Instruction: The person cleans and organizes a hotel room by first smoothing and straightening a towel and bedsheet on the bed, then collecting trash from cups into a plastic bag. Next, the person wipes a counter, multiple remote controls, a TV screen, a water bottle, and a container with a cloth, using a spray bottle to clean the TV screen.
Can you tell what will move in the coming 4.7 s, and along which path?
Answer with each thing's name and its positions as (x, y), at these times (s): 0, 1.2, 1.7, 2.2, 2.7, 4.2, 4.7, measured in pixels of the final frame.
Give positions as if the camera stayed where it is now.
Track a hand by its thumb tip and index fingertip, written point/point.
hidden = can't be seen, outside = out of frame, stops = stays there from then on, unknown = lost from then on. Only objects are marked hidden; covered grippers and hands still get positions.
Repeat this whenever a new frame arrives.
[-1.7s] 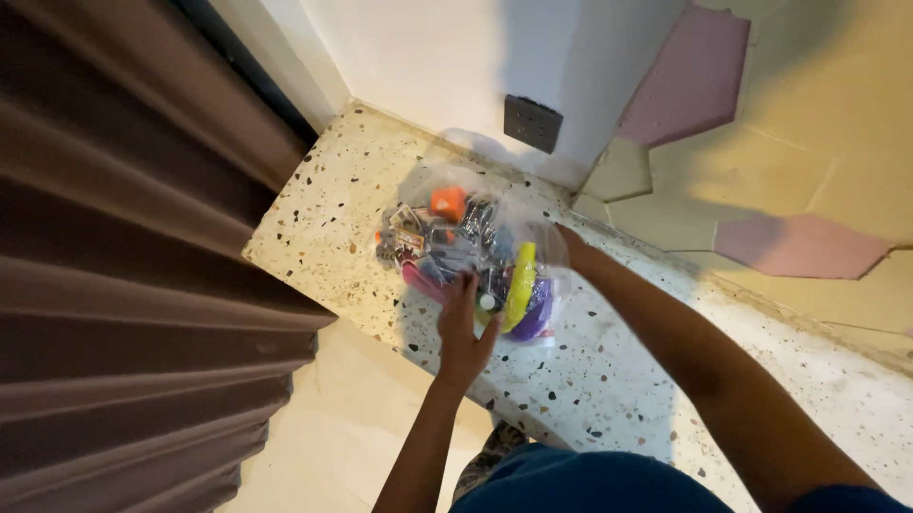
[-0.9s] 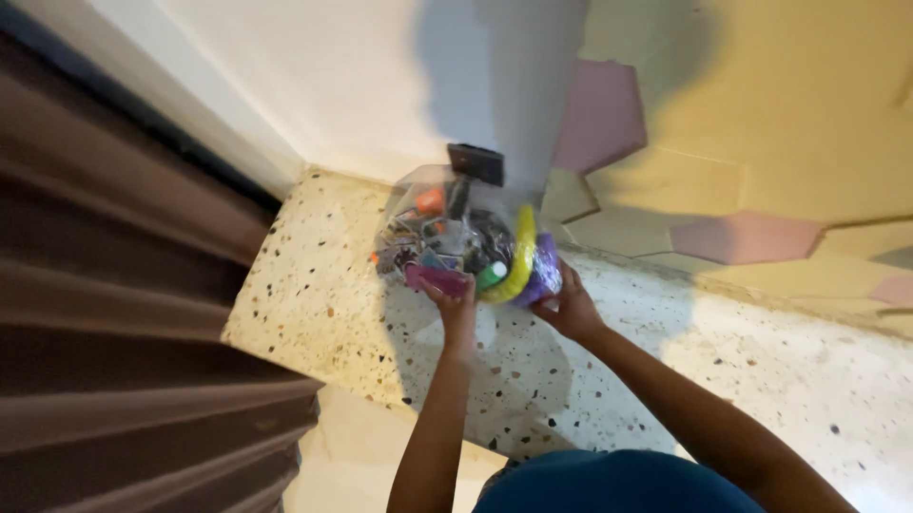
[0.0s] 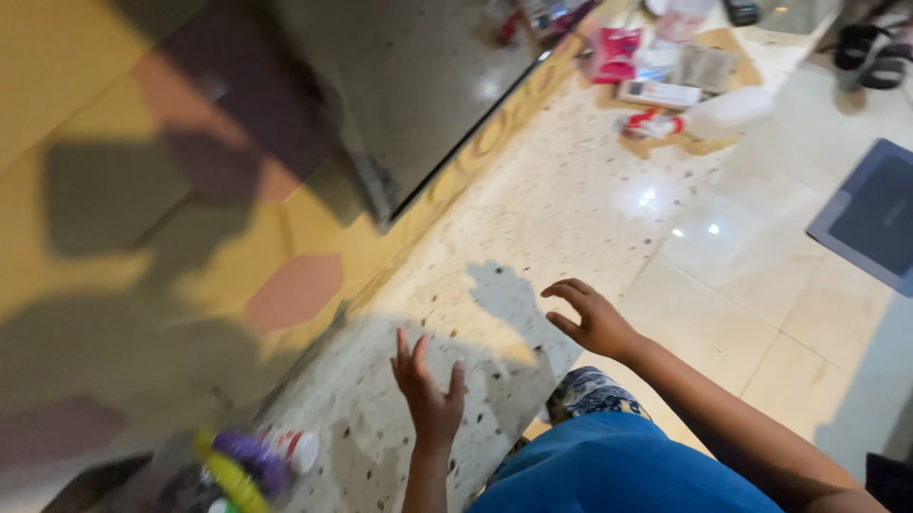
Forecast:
spray bottle with red trigger: (709, 117) (718, 119) (679, 145) (681, 162) (707, 140) (602, 227) (584, 231)
grey-brown cloth: (705, 67) (705, 67) (705, 67) (705, 67) (693, 84) (630, 139) (609, 181)
left hand: (456, 362)/(418, 338) (606, 228)/(594, 205) (631, 229)/(613, 192) (637, 214)/(609, 171) (649, 190)/(626, 168) (576, 270)/(550, 247) (554, 273)/(531, 250)
right hand: (548, 318)/(544, 296) (657, 163)/(648, 155) (640, 169)/(642, 163) (657, 201)/(638, 184) (676, 112)/(695, 72) (602, 169)/(602, 144) (615, 225)/(590, 208)

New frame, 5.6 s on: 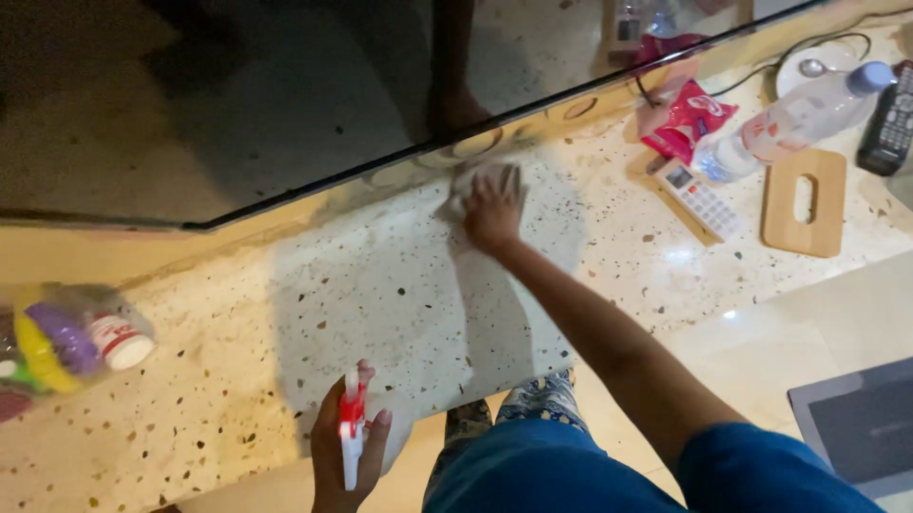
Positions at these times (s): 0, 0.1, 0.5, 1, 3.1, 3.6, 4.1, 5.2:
spray bottle with red trigger: (365, 430) (352, 437) (313, 453) (385, 415) (185, 285) (202, 277) stops
grey-brown cloth: (485, 192) (434, 258) (574, 196) (489, 338) (552, 322) (778, 318) outside (689, 283)
white remote control: (696, 198) (696, 198) (696, 198) (696, 198) (696, 198) (696, 198) (690, 166) (659, 359)
left hand: (385, 412)/(359, 371) (370, 421)/(343, 379) (332, 433)/(300, 392) (419, 398)/(407, 354) (177, 250)/(129, 253) (452, 274)/(421, 258) (696, 176)/(636, 152) (590, 269)/(595, 245)
right hand: (469, 207)/(462, 186) (426, 291)/(413, 265) (561, 217)/(565, 194) (533, 299)/(507, 298) (599, 296)/(564, 285) (791, 307)/(738, 287) outside/(912, 351) (630, 302)/(621, 255)

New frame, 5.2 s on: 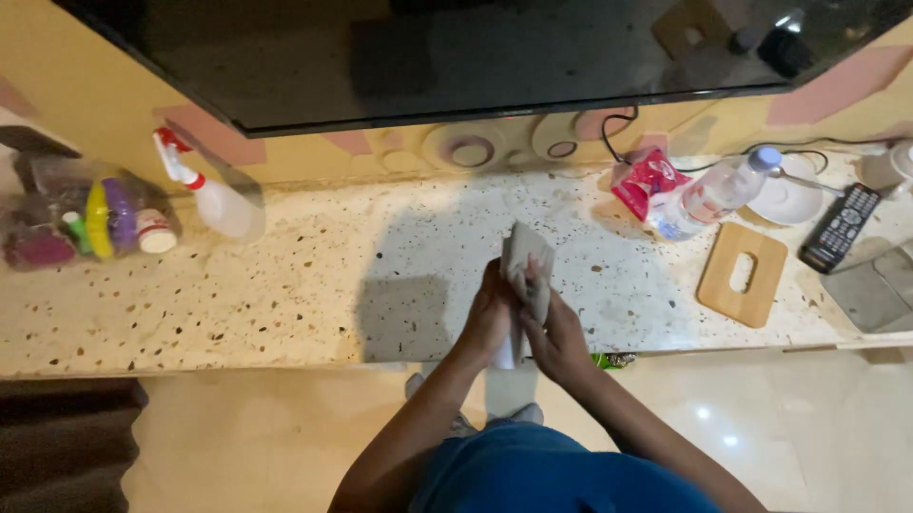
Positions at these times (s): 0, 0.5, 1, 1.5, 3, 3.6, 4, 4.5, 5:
grey-brown cloth: (528, 268) (479, 294) (425, 326) (284, 401) (185, 411) (204, 505) outside (321, 454) (248, 387)
white remote control: (506, 335) (456, 316) (359, 310) (177, 388) outside (93, 471) outside outside (183, 498)
left hand: (506, 274)/(522, 261) (448, 285)/(464, 261) (410, 289)/(417, 259) (272, 333)/(306, 305) (205, 383)/(256, 347) (170, 377)/(221, 344) (240, 411)/(291, 374) (267, 427)/(320, 383) (270, 373)/(316, 347)
right hand: (533, 313)/(536, 271) (475, 344)/(468, 290) (435, 365)/(424, 308) (290, 447)/(284, 393) (192, 452)/(194, 395) outside/(204, 490) outside (319, 505)/(334, 441) (258, 389)/(249, 358)

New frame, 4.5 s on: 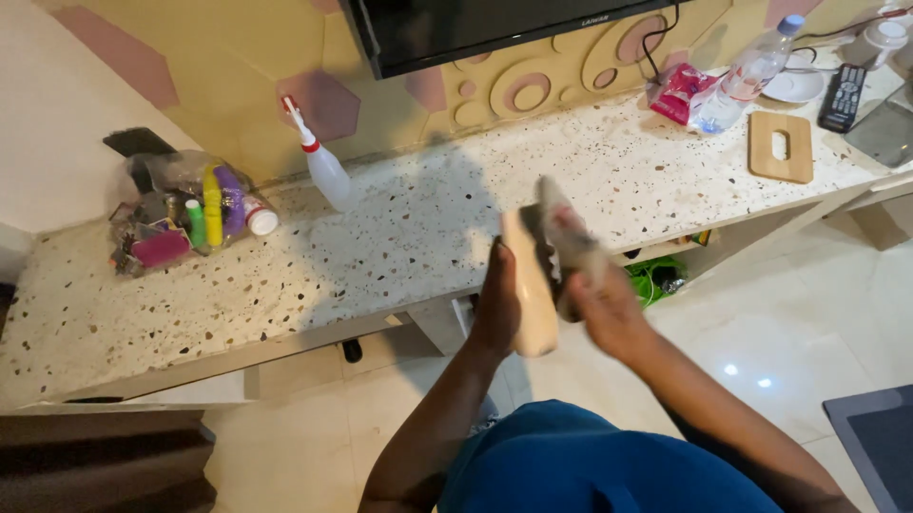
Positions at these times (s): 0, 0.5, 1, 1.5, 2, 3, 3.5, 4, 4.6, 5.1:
grey-brown cloth: (568, 239) (468, 223) (485, 185) (537, 134) (545, 164) (576, 191) (567, 179) (565, 173) (786, 136) (825, 121)
white remote control: (528, 282) (495, 285) (467, 214) (500, 160) (507, 152) (423, 175) (418, 166) (404, 163) stops
black TV remote control: (842, 97) (842, 97) (842, 97) (842, 97) (842, 97) (842, 97) (842, 97) (842, 97) (842, 97) (860, 80)
left hand: (498, 246)/(518, 224) (461, 233)/(487, 218) (460, 174)/(461, 170) (467, 137)/(476, 130) (488, 130)/(490, 129) (416, 159)/(406, 156) (437, 180)/(420, 158) (432, 174)/(410, 151) (599, 144)/(591, 129) (653, 139)/(646, 129)
right hand: (581, 273)/(570, 235) (477, 223)/(467, 196) (492, 206)/(476, 196) (552, 127)/(532, 131) (546, 152)/(527, 156) (606, 172)/(593, 180) (600, 160)/(588, 170) (600, 156)/(578, 165) (797, 116)/(799, 122) (830, 102)/(869, 91)

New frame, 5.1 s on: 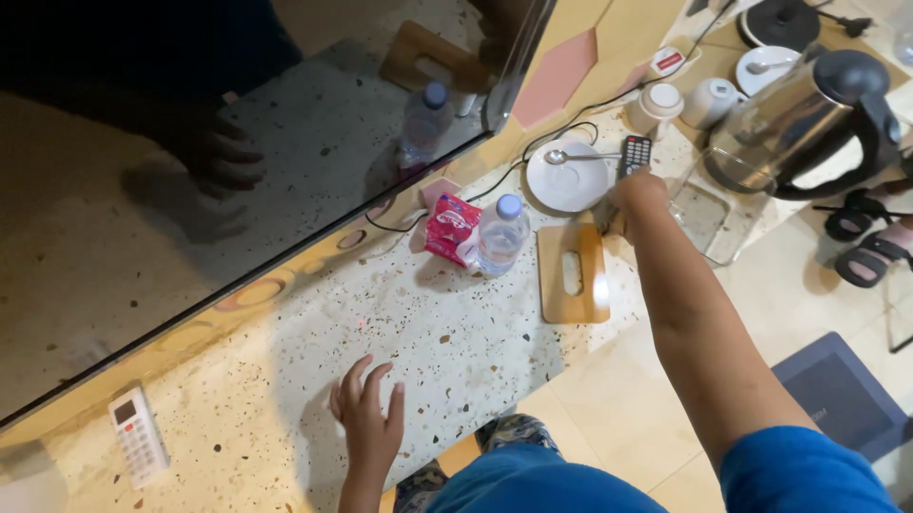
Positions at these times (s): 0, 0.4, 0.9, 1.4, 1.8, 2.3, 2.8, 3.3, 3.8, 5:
grey-brown cloth: (613, 214) (619, 216) (647, 201) (549, 407) (496, 290) (385, 398) (393, 420) outside outside (410, 351)
black TV remote control: (633, 164) (634, 163) (644, 178) (507, 312) (385, 405) (365, 465) (346, 499) outside outside (204, 415)
left hand: (402, 388)/(392, 371) (414, 378)/(404, 365) (472, 352)/(466, 334) (529, 350)/(542, 324) (347, 415)/(413, 382) (329, 468)/(394, 449) (304, 500)/(354, 469) outside outside (224, 387)/(187, 401)
right hand: (611, 196)/(645, 174) (609, 193)/(632, 185) (627, 181)/(647, 191) (546, 400)/(535, 317) (501, 293)/(496, 278) (383, 375)/(360, 393) (398, 401)/(369, 404) outside outside (407, 311)/(395, 318)

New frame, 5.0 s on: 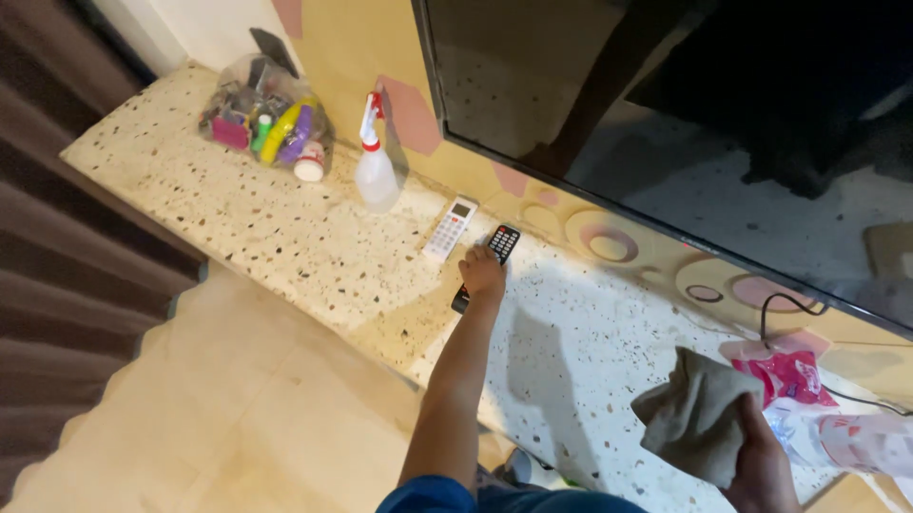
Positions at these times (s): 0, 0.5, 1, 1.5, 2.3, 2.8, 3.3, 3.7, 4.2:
grey-brown cloth: (695, 415) (605, 373) (557, 332) (544, 257) (519, 104) outside (513, 119) outside hidden
black TV remote control: (486, 266) (473, 251) (465, 238) (449, 247) stops
left hand: (506, 267)/(484, 248) (479, 265)/(490, 244) (478, 253)/(484, 225) (396, 39)/(412, 7) (431, 49)/(457, 67) (442, 38)/(472, 64) (435, 46)/(447, 78) (438, 51)/(450, 70) (424, 39)/(448, 66)
right hand: (749, 397)/(708, 383) (653, 356)/(621, 348) (618, 335)/(590, 320) outside (513, 156)/(472, 119) outside (540, 165)/(511, 138) outside outside

